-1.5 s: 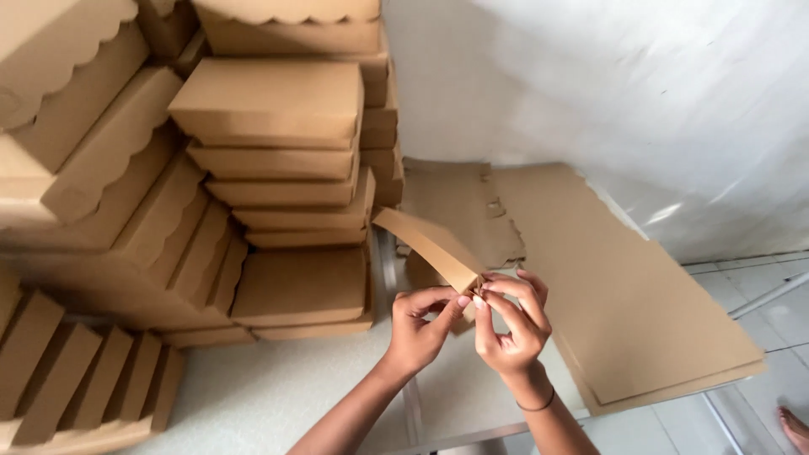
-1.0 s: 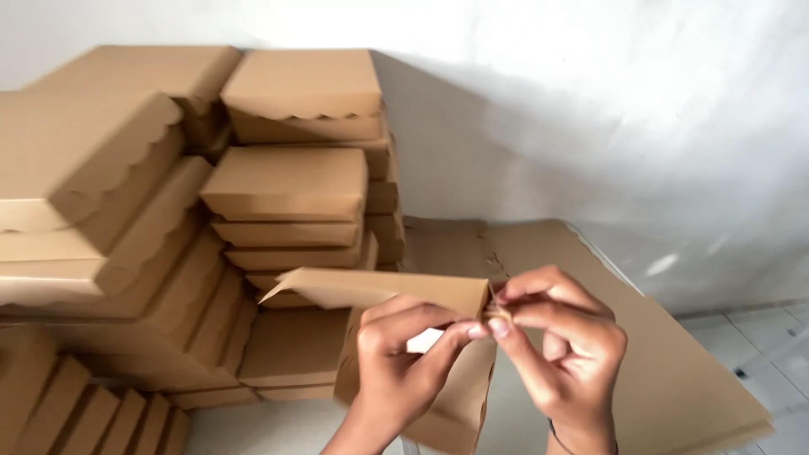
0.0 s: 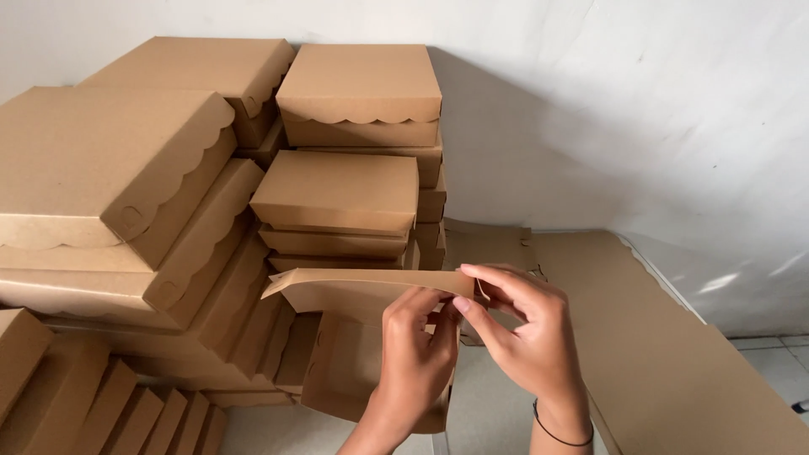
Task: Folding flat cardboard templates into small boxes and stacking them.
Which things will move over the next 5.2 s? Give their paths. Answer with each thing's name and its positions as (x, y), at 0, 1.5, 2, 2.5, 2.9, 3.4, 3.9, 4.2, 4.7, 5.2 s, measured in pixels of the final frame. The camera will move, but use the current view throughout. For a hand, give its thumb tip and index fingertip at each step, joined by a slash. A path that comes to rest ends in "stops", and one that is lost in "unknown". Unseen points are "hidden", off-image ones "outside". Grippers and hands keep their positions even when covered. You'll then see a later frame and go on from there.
small brown cardboard box with hinged lid: (373, 335) (465, 328) (472, 331) (460, 323) (437, 325) (431, 319) (432, 319) (437, 313) (442, 312) (444, 314)
left hand: (455, 311)/(466, 297) (393, 285)/(385, 268) (416, 281)/(421, 272) (424, 280)/(427, 270) (418, 275)/(421, 266) (420, 275)/(424, 263) (414, 272)/(418, 261) (421, 266)/(426, 259) stops
right hand: (459, 305)/(465, 272) (540, 250)/(528, 233) (518, 279)/(502, 298) (459, 286)/(460, 296) (444, 279)/(448, 291) (435, 279)/(440, 279) (429, 279)/(433, 278) (435, 272)/(437, 270) (435, 267)/(433, 260) (434, 271)/(433, 270)

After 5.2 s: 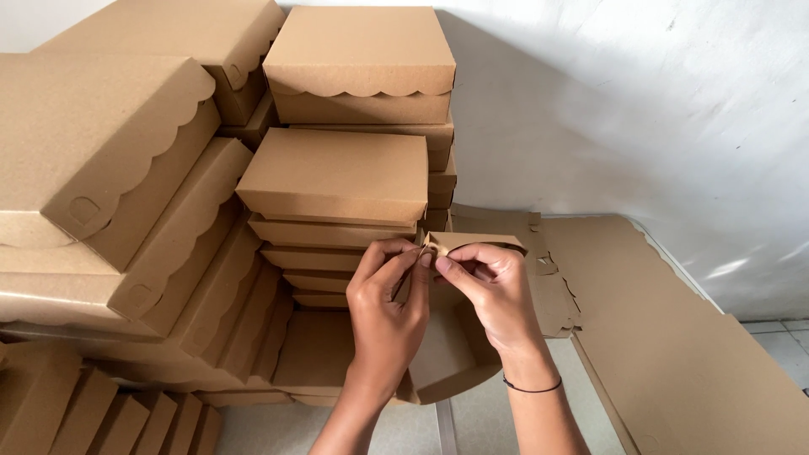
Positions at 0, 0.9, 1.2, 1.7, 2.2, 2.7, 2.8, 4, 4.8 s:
small brown cardboard box with hinged lid: (453, 316) (459, 313) (461, 313) (478, 306) (478, 310) (467, 311) (463, 314) (495, 344) (506, 277)
left hand: (426, 264)/(427, 254) (434, 266)/(437, 254) (431, 268)/(434, 253) (444, 272)/(437, 246) (431, 276)/(433, 241) (433, 273)/(429, 238) (432, 279)/(432, 238) (404, 284)/(385, 216) (512, 330)/(387, 244)
right hand: (440, 267)/(440, 265) (458, 262)/(450, 269) (448, 265)/(443, 269) (453, 261)/(449, 261) (440, 269)/(438, 269) (433, 268)/(432, 264) (435, 267)/(434, 264) (603, 265)/(596, 241) (595, 300)/(602, 248)

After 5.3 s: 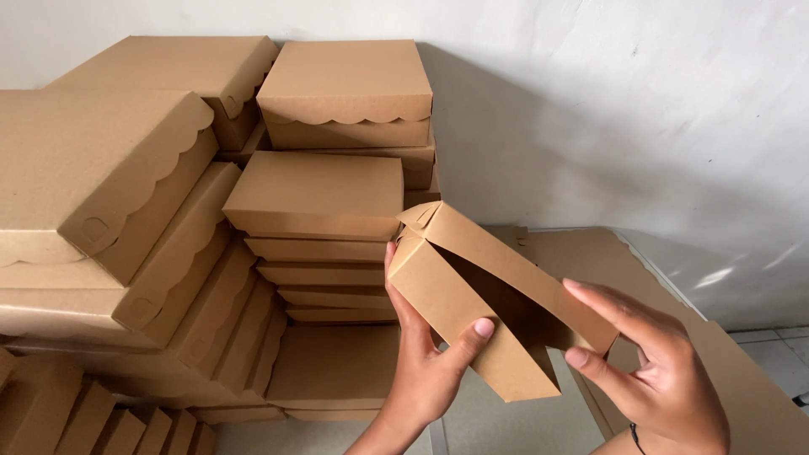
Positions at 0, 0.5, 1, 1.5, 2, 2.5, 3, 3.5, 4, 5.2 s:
small brown cardboard box with hinged lid: (490, 301) (492, 307) (477, 318) (482, 288) (475, 286) (459, 290) (462, 289) (460, 288) (459, 287) (479, 321)
left hand: (488, 323)/(394, 248) (488, 326)/(401, 245) (450, 330)/(399, 266) (511, 346)/(414, 263) (466, 302)/(471, 285) (444, 298)/(450, 302) (444, 299)/(453, 302) (444, 300)/(451, 303) (446, 297)/(452, 301) (473, 310)/(441, 297)
right hand: (569, 357)/(574, 290) (556, 387)/(563, 311) (553, 417)/(535, 375) (559, 383)/(544, 360) (508, 329)/(487, 300) (483, 332)/(467, 313) (481, 333)/(466, 315) (478, 333)/(464, 313) (465, 337)/(462, 313) (520, 314)/(517, 314)

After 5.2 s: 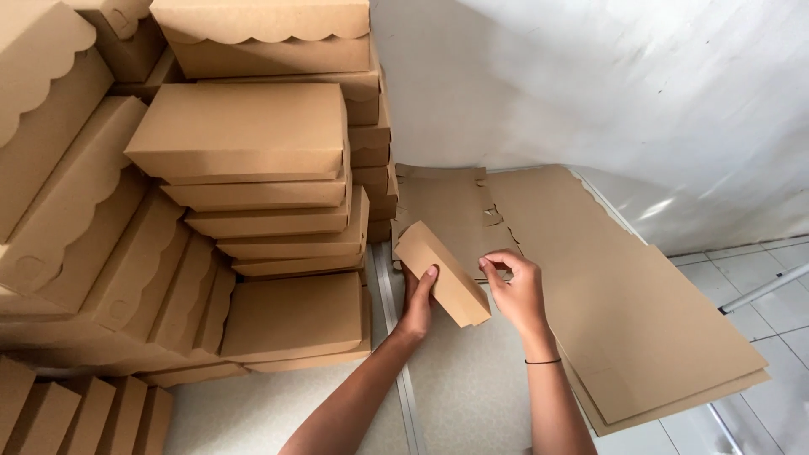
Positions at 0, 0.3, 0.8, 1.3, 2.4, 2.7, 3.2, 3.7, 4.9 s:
small brown cardboard box with hinged lid: (442, 274) (438, 271) (458, 258) (347, 302) (285, 303) stops
flat die-cut cardboard box template: (453, 212) (453, 212) (453, 212) (453, 212) (453, 212) (453, 212) (462, 222) (464, 239) (478, 236)
left hand: (435, 263)/(403, 253) (424, 267)/(411, 255) (445, 289)/(428, 252) (478, 323)/(478, 277) (465, 299)/(467, 284) (368, 314)/(367, 278) (452, 288)/(454, 267) (441, 287)/(453, 287) (426, 269)/(433, 268)
right hand: (481, 262)/(478, 263) (483, 266)/(483, 267) (497, 264)/(498, 253) (389, 277)/(396, 264) (326, 338)/(337, 299) (350, 317)/(370, 275) (534, 240)/(522, 229) (584, 242)/(573, 241) (514, 250)/(526, 239)

